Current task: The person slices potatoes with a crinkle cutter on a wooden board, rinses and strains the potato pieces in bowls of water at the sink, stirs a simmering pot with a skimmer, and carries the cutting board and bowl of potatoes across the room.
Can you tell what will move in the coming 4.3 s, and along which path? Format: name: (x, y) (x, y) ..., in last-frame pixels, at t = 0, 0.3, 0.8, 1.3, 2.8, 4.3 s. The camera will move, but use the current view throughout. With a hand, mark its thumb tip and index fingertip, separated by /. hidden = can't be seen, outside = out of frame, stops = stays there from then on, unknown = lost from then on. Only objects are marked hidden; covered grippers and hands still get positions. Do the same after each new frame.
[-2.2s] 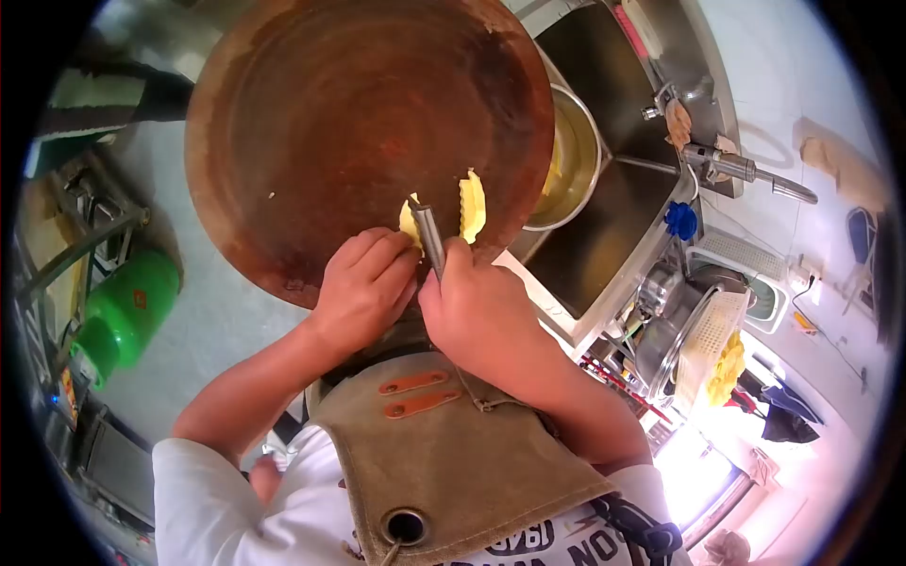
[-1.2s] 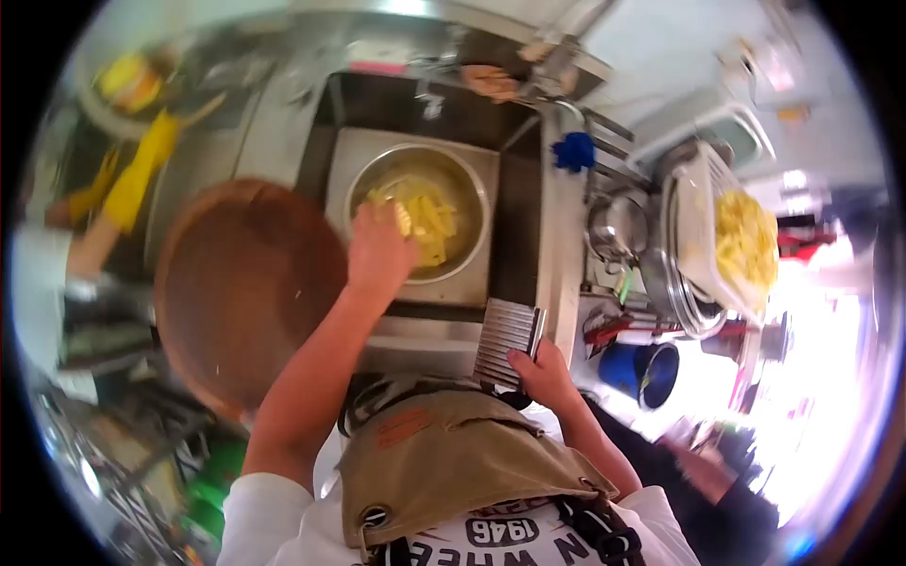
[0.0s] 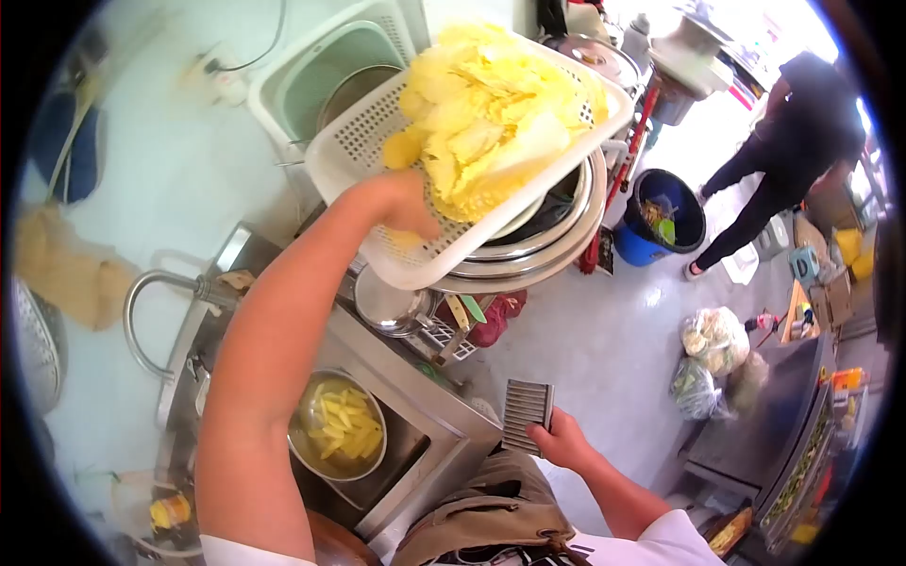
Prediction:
steel crinkle cutter: (528, 415) (470, 414) (320, 563) outside stops
peeled potato: (405, 238) (274, 383) outside outside outside outside
left hand: (429, 234)/(417, 207) (279, 406)/(272, 341) outside outside outside outside
right hand: (533, 426)/(530, 416) (461, 443)/(459, 433) outside/(327, 557) outside stops

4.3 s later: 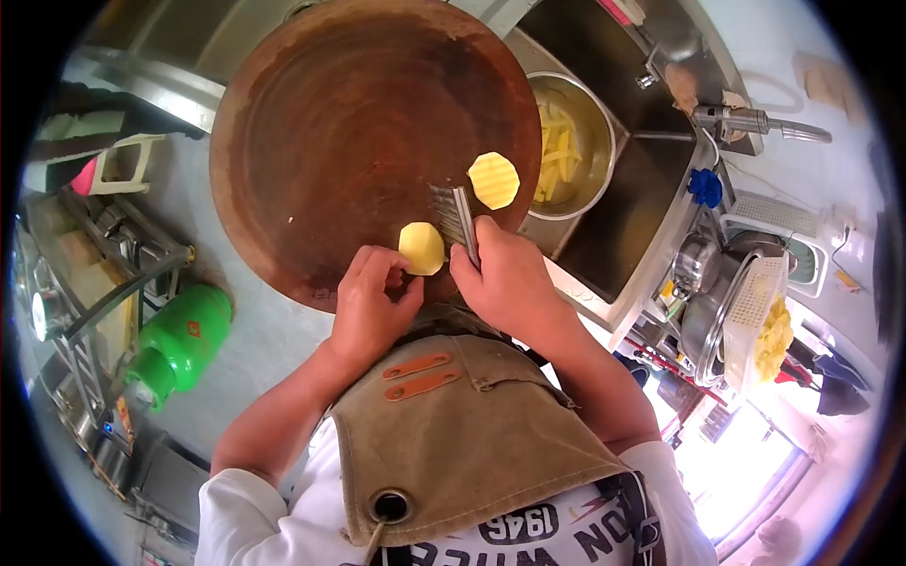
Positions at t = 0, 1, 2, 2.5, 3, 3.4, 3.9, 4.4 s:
steel crinkle cutter: (454, 224) (417, 242) (417, 255) (514, 226) (573, 271) (606, 298) (538, 279) (406, 213)
peeled potato: (420, 248) (416, 233) (399, 233) (422, 234) (425, 241) (430, 230) (417, 226) (407, 220)
left hand: (410, 282)/(403, 267) (412, 281)/(423, 256) (403, 285)/(406, 263) (396, 281)/(390, 256) (405, 260)/(399, 234) (395, 243)/(377, 222) (441, 248)/(425, 243) (417, 278)/(419, 251)
right hand: (459, 248)/(482, 251) (441, 288)/(454, 277) (433, 305)/(445, 300) (522, 233)/(521, 218) unknown

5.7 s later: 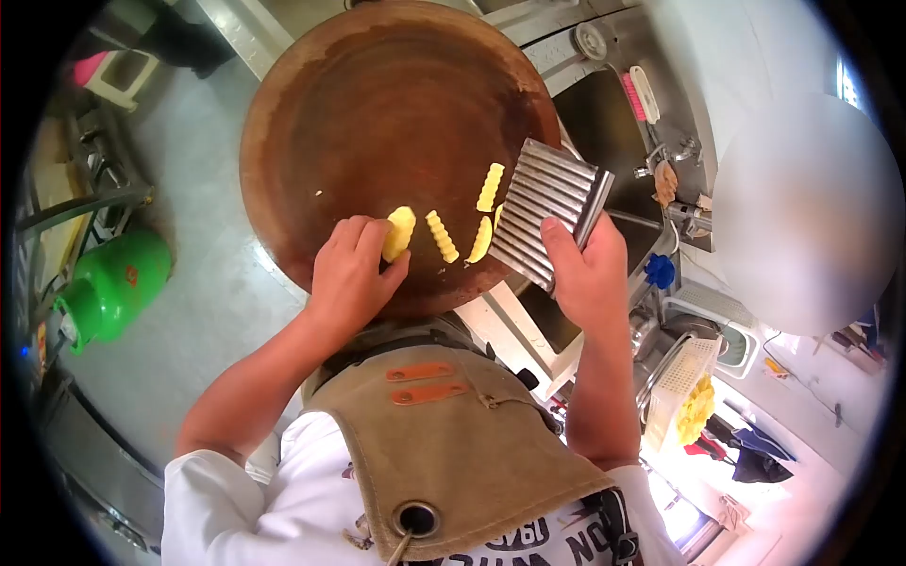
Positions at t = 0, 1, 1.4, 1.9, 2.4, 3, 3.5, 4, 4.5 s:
steel crinkle cutter: (549, 214) (367, 216) (424, 205) (584, 300) (584, 329) (586, 312) (567, 264) (473, 173) (444, 165)
peeled potato: (399, 232) (361, 220) (360, 227) (485, 201) (534, 213) (617, 215) hidden hidden hidden
round ridged potato slice: (500, 216) (500, 216) (500, 216) (500, 216) (521, 223) (593, 224) (451, 194) (421, 182) (415, 171)
left hand: (396, 250)/(387, 236) (365, 233)/(351, 233) (358, 236)/(344, 230) (490, 264)/(485, 175) (524, 256)/(549, 218) (604, 243)/(605, 211) (463, 196)/(449, 188) (416, 213)/(431, 190) (417, 210)/(428, 183)
right hand: (554, 221)/(548, 205) (382, 245)/(401, 239) (431, 218)/(450, 210) (588, 305)/(585, 293) (587, 335)/(580, 323) (591, 317)/(584, 311) (572, 273)/(563, 260) (483, 197)/(504, 203) (452, 193)/(472, 196)

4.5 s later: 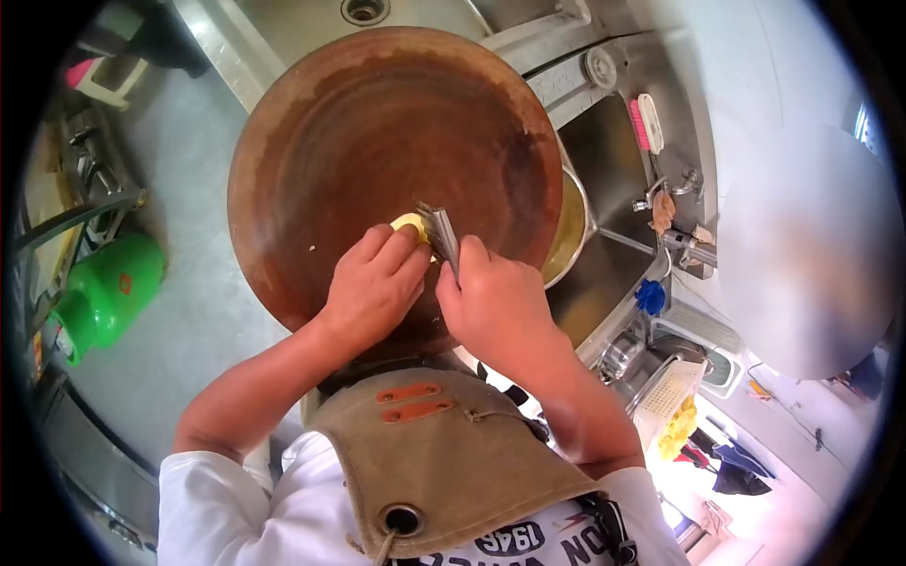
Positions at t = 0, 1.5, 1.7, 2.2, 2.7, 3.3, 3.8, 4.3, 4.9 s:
steel crinkle cutter: (442, 238) (586, 271) (578, 340) (576, 400) (554, 441) (564, 438) (589, 389) (480, 277) (496, 289)
round ridged potato slice: (411, 228) (427, 247) (483, 238) hidden hidden hidden hidden hidden hidden
peeled potato: hidden hidden hidden (686, 404) (678, 407) (712, 398) (497, 281) (447, 297) (453, 272)
left hand: (413, 275)/(424, 251) (399, 280)/(389, 239) (496, 264)/(488, 209) (645, 320)/(654, 302) (675, 415)/(679, 412) (706, 410)/(715, 412) (503, 309)/(525, 282) (435, 305)/(415, 284) (457, 291)/(430, 288)
right hand: (450, 269)/(469, 272) (597, 274)/(588, 259) (583, 348)/(580, 334) (576, 410)/(566, 407) (555, 446)/(552, 438) (563, 447)/(552, 443) (592, 398)/(587, 381) (489, 305)/(501, 296) (499, 328)/(519, 328)

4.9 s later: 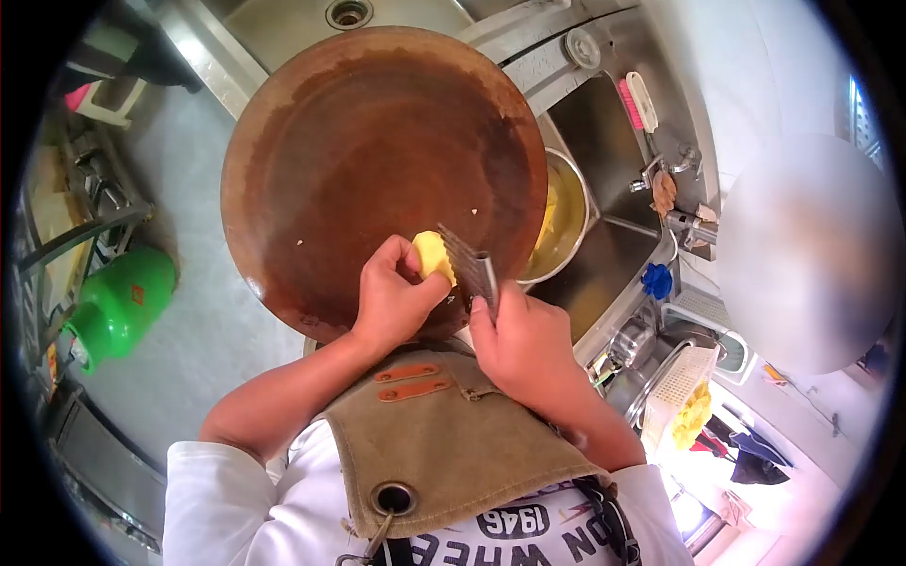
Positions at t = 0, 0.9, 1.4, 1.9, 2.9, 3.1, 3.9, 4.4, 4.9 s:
steel crinkle cutter: (471, 270) (442, 270) (479, 253) (444, 278) (389, 268) (389, 256) (379, 270) (374, 278) (373, 277)
peeled potato: (433, 258) (434, 256) (426, 263) (382, 268) (382, 256) (381, 253) (375, 256) (365, 268) (366, 261)
left hand: (438, 276)/(411, 274) (437, 276)/(404, 275) (431, 280)/(409, 265) (401, 288)/(372, 257) (380, 300)/(390, 278) (377, 298)/(390, 277) (366, 301)/(375, 282) (354, 307)/(358, 294) (362, 303)/(366, 287)
right hand: (476, 309)/(497, 309) (443, 302)/(463, 295) (494, 251)/(515, 259) (454, 298)/(475, 293) (412, 314)/(427, 313) (408, 291)/(426, 292) (393, 299)/(411, 296) (389, 320)/(406, 318) (393, 324)/(405, 322)

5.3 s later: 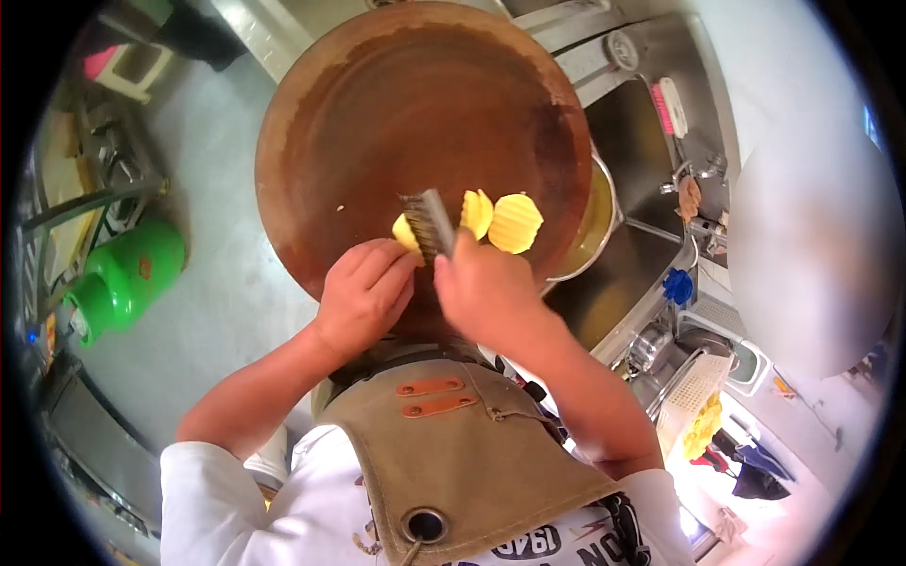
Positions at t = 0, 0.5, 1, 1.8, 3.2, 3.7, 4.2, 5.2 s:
steel crinkle cutter: (428, 226) (604, 304) (589, 294) (462, 241) (416, 248) (408, 254) (405, 253) (599, 340)
peeled potato: (408, 232) (485, 208) (512, 206) (518, 210) (518, 210) (518, 210) (518, 210) (560, 204)
round ridged potato slice: (514, 224) (514, 224) (490, 224) (412, 236) (397, 233) (405, 233) (393, 241) (535, 185)
left hand: (406, 278)/(415, 260) (505, 257)/(511, 199) (512, 250)/(526, 227) (392, 272)/(405, 248) (393, 285)/(402, 265) (399, 279)/(403, 261) (384, 288)/(391, 270) (566, 245)/(572, 186)
right hand: (445, 264)/(463, 259) (606, 322)/(600, 313) (586, 316)/(584, 317) (476, 273)/(497, 272) (431, 289)/(452, 286) (432, 295)/(443, 286) (421, 293)/(440, 289) (603, 350)/(597, 343)

